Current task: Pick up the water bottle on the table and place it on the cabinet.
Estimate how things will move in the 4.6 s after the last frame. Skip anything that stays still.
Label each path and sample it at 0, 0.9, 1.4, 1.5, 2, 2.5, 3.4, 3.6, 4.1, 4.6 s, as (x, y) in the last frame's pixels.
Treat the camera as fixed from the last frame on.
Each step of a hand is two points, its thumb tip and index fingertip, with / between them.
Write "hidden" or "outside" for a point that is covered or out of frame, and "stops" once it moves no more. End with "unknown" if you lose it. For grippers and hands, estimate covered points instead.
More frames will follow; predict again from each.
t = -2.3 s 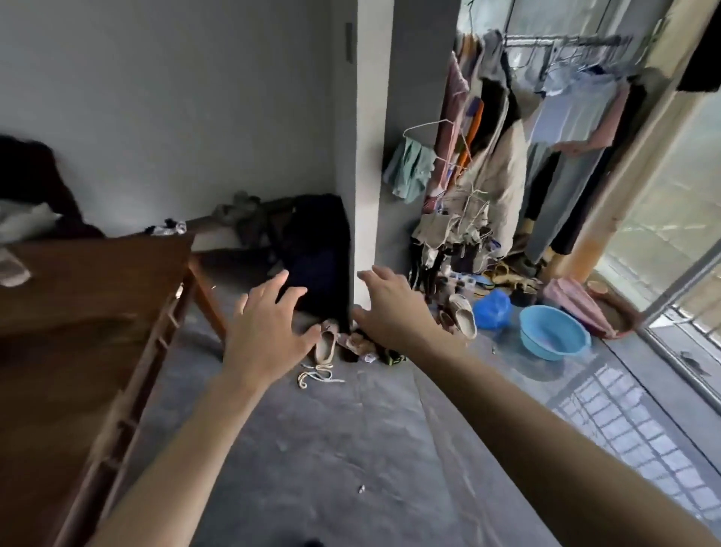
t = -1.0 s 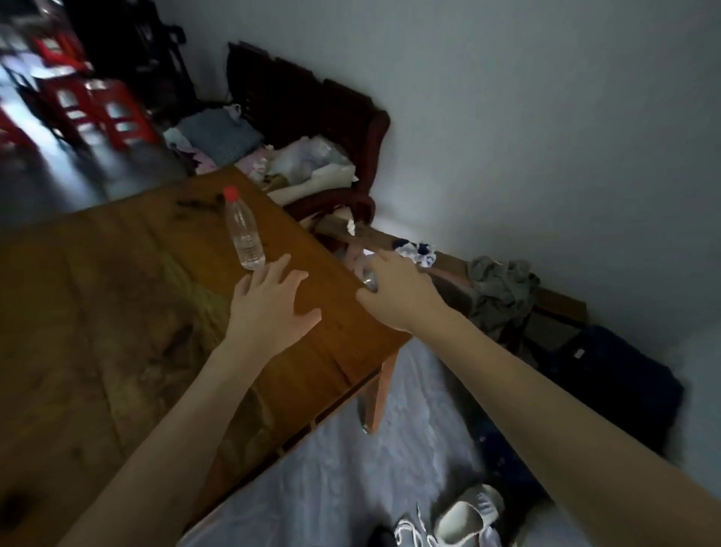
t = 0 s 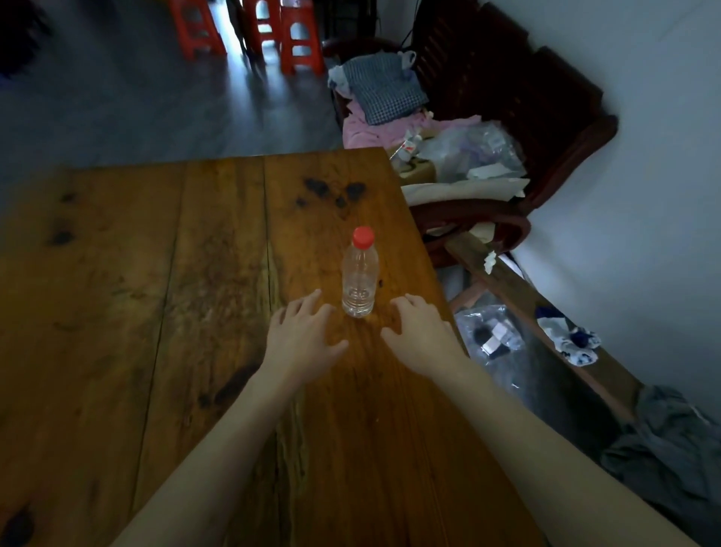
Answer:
clear water bottle with red cap: (360, 274) (363, 274) (388, 286) (391, 287) (230, 372) hidden hidden hidden hidden hidden
left hand: (350, 336)/(337, 301) (383, 282)/(363, 247) (416, 301)/(395, 252) (419, 303)/(398, 253) (266, 396)/(215, 335) unknown
right hand: (381, 324)/(391, 297) (390, 317)/(394, 297) (423, 303)/(394, 325) (424, 308)/(394, 331) (293, 347)/(271, 387) outside unknown

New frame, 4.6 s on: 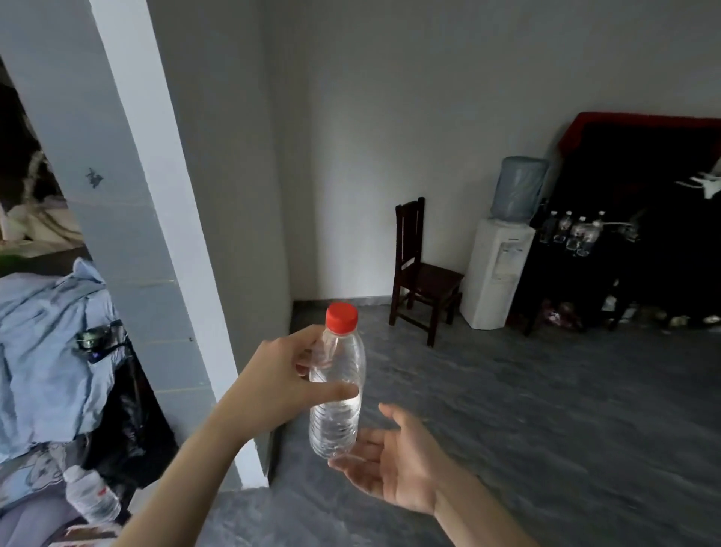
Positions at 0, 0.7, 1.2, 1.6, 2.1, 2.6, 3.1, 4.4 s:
clear water bottle with red cap: (337, 381) (381, 253) (392, 223) (393, 196) (435, 188) (500, 185) (529, 190) (642, 182)
left hand: (352, 393)/(346, 358) (390, 256)/(384, 241) (400, 224)/(396, 213) (400, 196)/(399, 184) (441, 189)/(444, 179) (505, 187)/(507, 179) (534, 192)/(536, 185) (648, 181)/(649, 176)
right hand: (375, 408)/(339, 443) (402, 288)/(380, 307) (411, 258)/(393, 272) (411, 224)/(395, 236) (452, 216)/(436, 226) (511, 213)/(496, 222) (537, 213)/(522, 221) (647, 202)/(629, 209)

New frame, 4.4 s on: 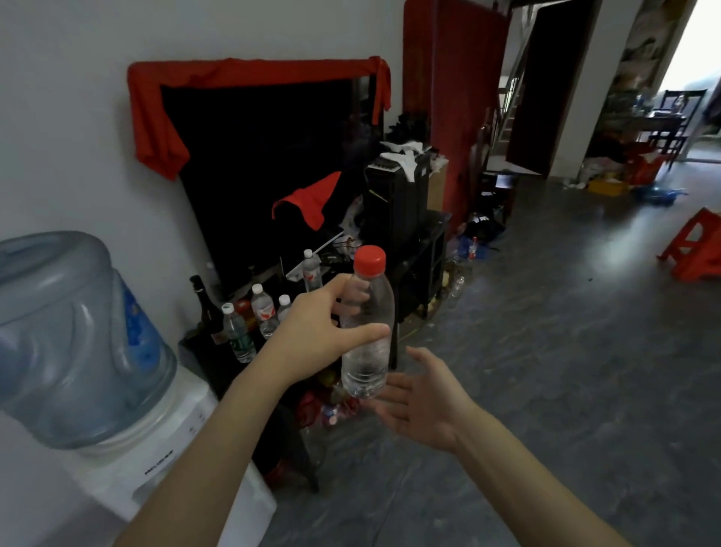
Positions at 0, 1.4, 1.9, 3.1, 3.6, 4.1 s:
clear water bottle with red cap: (367, 324) (348, 208) (331, 212) (286, 270) stops
left hand: (387, 325)/(373, 287) (358, 203)/(342, 197) (336, 209)/(323, 203) (290, 267)/(283, 270) (291, 271)/(283, 275) (298, 270)/(285, 270)
right hand: (404, 351)/(372, 383) (357, 227)/(349, 249) (337, 232)/(331, 253) (298, 290)/(298, 303) (304, 296)/(301, 309) (303, 289)/(300, 299)

